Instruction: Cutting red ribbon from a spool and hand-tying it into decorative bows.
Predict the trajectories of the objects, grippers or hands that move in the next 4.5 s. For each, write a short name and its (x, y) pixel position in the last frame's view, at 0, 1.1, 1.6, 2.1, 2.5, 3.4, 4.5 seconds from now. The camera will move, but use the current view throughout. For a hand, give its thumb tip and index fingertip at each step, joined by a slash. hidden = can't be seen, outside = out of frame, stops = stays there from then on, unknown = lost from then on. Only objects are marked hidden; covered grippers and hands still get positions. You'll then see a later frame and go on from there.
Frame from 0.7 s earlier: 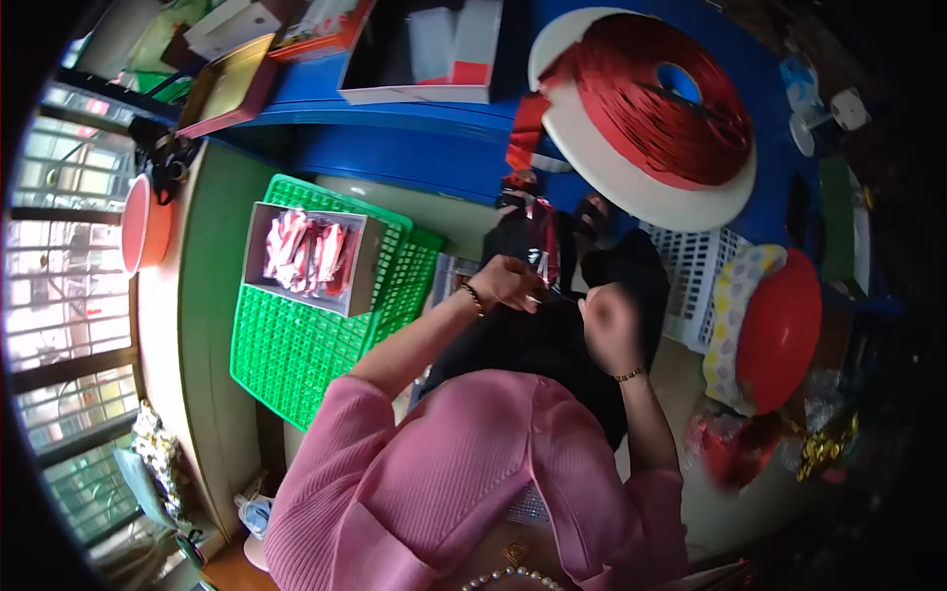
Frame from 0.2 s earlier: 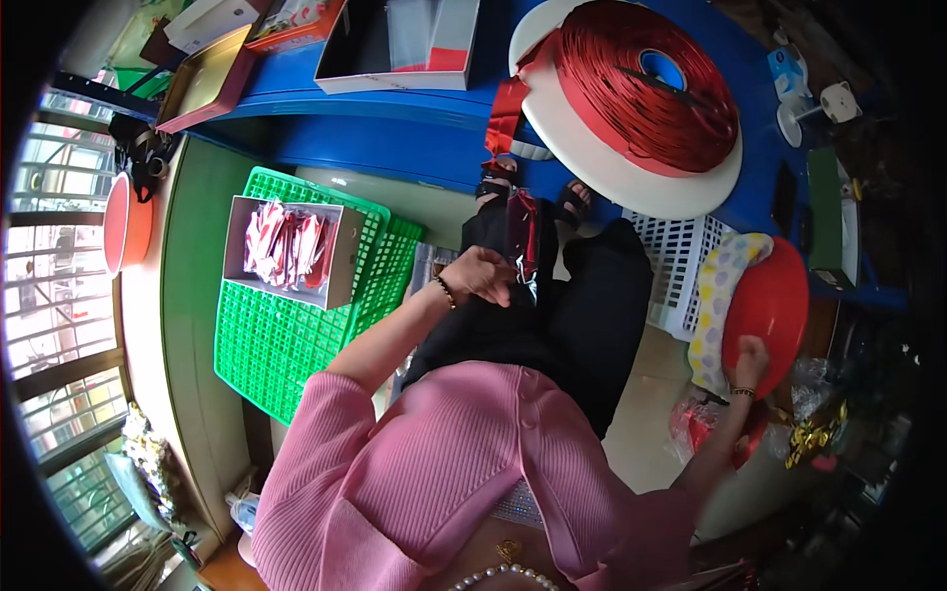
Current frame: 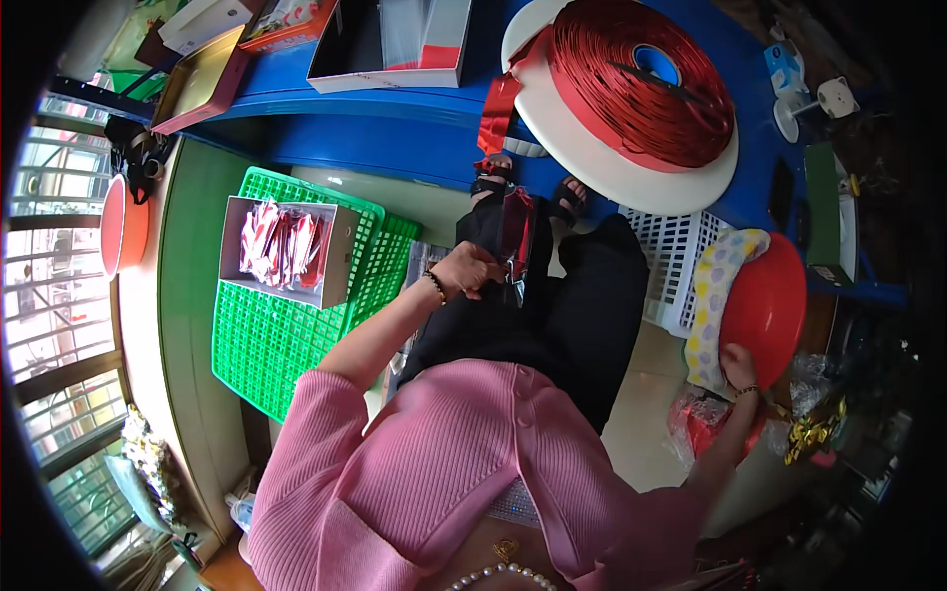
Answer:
clear packet of red ribbon: (516, 236) (509, 233) (507, 236) (500, 228) (424, 234) hidden hidden
left hand: (502, 276)/(499, 280) (476, 303)/(500, 285) (497, 282)/(489, 279) (495, 276)/(479, 279) (407, 279)/(403, 272) (411, 293)/(408, 294) (424, 151)/(412, 165)
right hand: (730, 354)/(732, 346) (519, 293)/(515, 287) (515, 283)/(514, 286) (507, 270)/(521, 288) (529, 272)/(532, 283) (600, 388)/(602, 388) (605, 366)/(582, 378)

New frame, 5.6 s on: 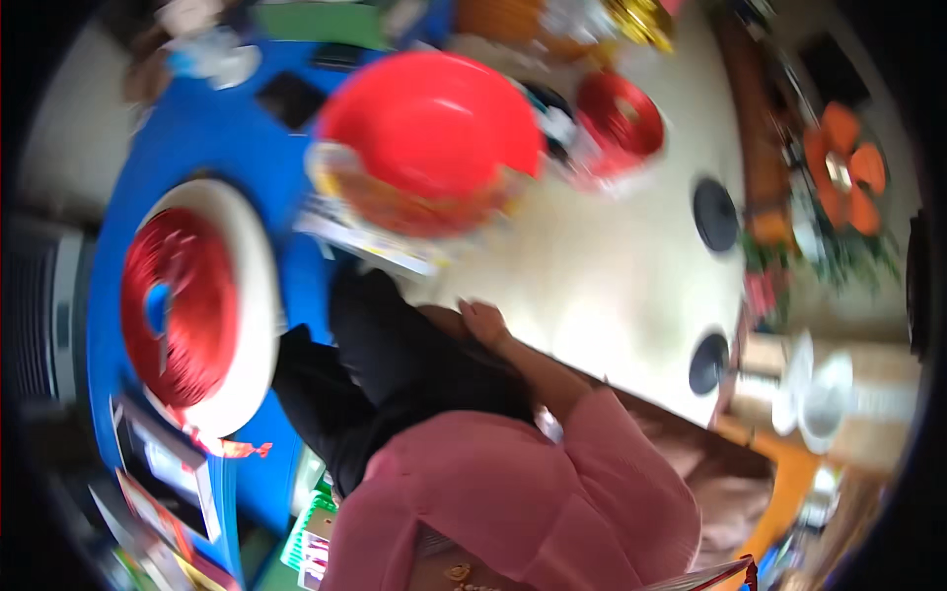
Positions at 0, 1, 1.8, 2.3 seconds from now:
left hand: (350, 486)/(357, 491) (312, 477)/(317, 480) (211, 494)/(229, 483) (225, 495)/(233, 493)
right hand: (460, 309)/(466, 310) (569, 349)/(576, 344) (278, 316)/(285, 332) (280, 342)/(285, 354)

